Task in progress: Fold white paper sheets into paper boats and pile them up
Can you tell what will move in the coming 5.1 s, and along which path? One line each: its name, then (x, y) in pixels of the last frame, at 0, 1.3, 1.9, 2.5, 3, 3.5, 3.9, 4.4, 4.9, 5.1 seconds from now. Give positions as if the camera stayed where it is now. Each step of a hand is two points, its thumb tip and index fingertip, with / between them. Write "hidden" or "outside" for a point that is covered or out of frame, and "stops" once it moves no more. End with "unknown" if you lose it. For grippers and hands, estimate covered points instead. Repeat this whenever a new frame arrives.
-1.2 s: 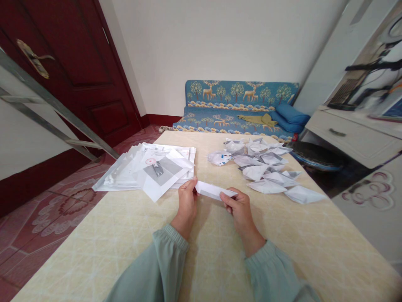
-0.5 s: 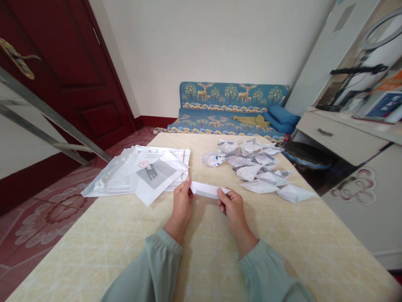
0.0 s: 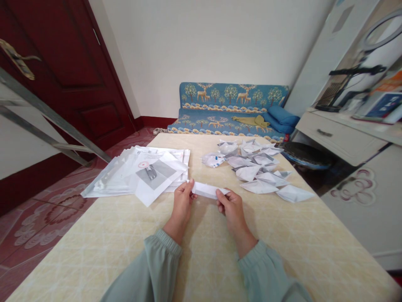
white paper boat: (209, 191) (215, 192) (215, 190) (214, 191) (213, 190) (213, 190) (213, 189) (212, 187) (217, 188) (218, 190)
left hand: (194, 179)/(195, 190) (214, 193)/(212, 206) (214, 192)/(213, 205) (213, 193)/(211, 206) (213, 192)/(210, 205) (212, 192)/(209, 204) (210, 190)/(207, 201) (199, 183)/(202, 199) (214, 193)/(212, 207) (215, 194)/(213, 208)
right hand: (217, 190)/(218, 198) (214, 192)/(216, 205) (214, 190)/(217, 204) (213, 192)/(215, 204) (215, 191)/(214, 204) (221, 188)/(219, 201) (226, 186)/(217, 201) (225, 186)/(217, 202) (212, 192)/(215, 204) (214, 192)/(217, 205)

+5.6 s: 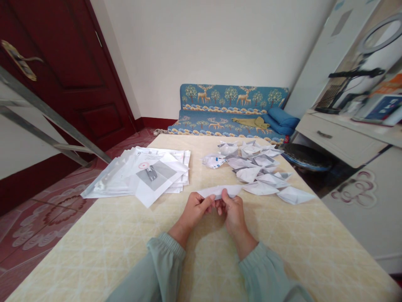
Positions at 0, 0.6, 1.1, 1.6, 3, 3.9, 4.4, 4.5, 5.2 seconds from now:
white paper boat: (219, 191) (213, 188) (213, 191) (216, 188) (207, 208) (208, 206) (215, 199) (215, 199) (213, 193)
left hand: (216, 196)/(214, 210) (205, 187)/(204, 199) (213, 193)/(208, 204) (195, 182)/(198, 189) (206, 195)/(211, 187) (205, 195)/(210, 189) (208, 189)/(211, 183) (215, 198)/(214, 186) (213, 194)/(206, 191)
right hand: (223, 188)/(218, 204) (218, 189)/(217, 198) (220, 188)/(222, 204) (223, 188)/(221, 199) (210, 196)/(209, 200) (209, 202)/(209, 195) (216, 195)/(212, 195) (215, 195)/(212, 193) (209, 196)/(211, 197)

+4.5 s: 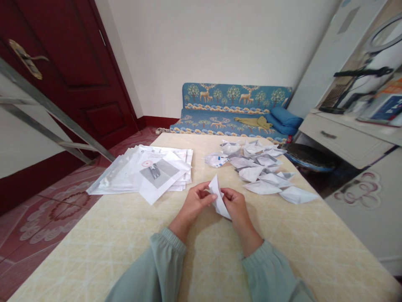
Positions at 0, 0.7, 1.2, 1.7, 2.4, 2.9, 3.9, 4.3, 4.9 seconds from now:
white paper boat: (218, 197) (216, 191) (214, 191) (213, 193) (214, 189) (213, 190) (219, 157) (216, 162) (216, 162)
left hand: (218, 196)/(217, 185) (216, 193)/(209, 190) (204, 183)/(208, 192) (200, 182)/(205, 190) (203, 183)/(206, 184) (204, 191)/(208, 183) (210, 186)/(203, 173) stops
right hand: (218, 194)/(215, 191) (212, 194)/(214, 195) (223, 187)/(215, 200) (224, 187)/(221, 193) (228, 187)/(225, 190) (226, 191)/(223, 187) (232, 154)/(229, 154) (227, 162)/(223, 159) (217, 175)/(213, 169)

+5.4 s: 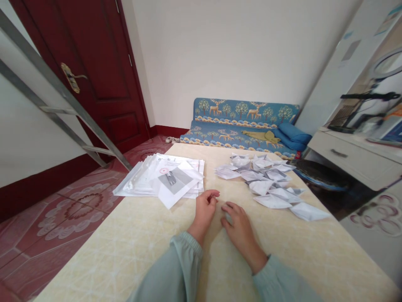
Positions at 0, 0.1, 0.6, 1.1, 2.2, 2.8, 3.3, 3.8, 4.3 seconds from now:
white paper sheet with gray printed picture: (175, 182) (175, 182) (182, 181) (180, 180) (229, 207) (229, 201) (231, 199) (227, 198) (226, 203)
left hand: (214, 198)/(219, 193) (213, 198)/(218, 193) (165, 205)/(181, 191) (167, 196)/(174, 196) (215, 210)/(211, 215) (215, 200)/(217, 200) (217, 202)/(219, 202) (215, 201)/(215, 200) (212, 202)/(209, 197)
right hand: (225, 218)/(221, 208) (225, 216)/(221, 208) (226, 216)/(221, 210) (227, 216)/(222, 206) (243, 214)/(246, 222) (244, 212)/(240, 206) (238, 214)/(236, 205) (240, 213)/(235, 206) (242, 209)/(242, 215)

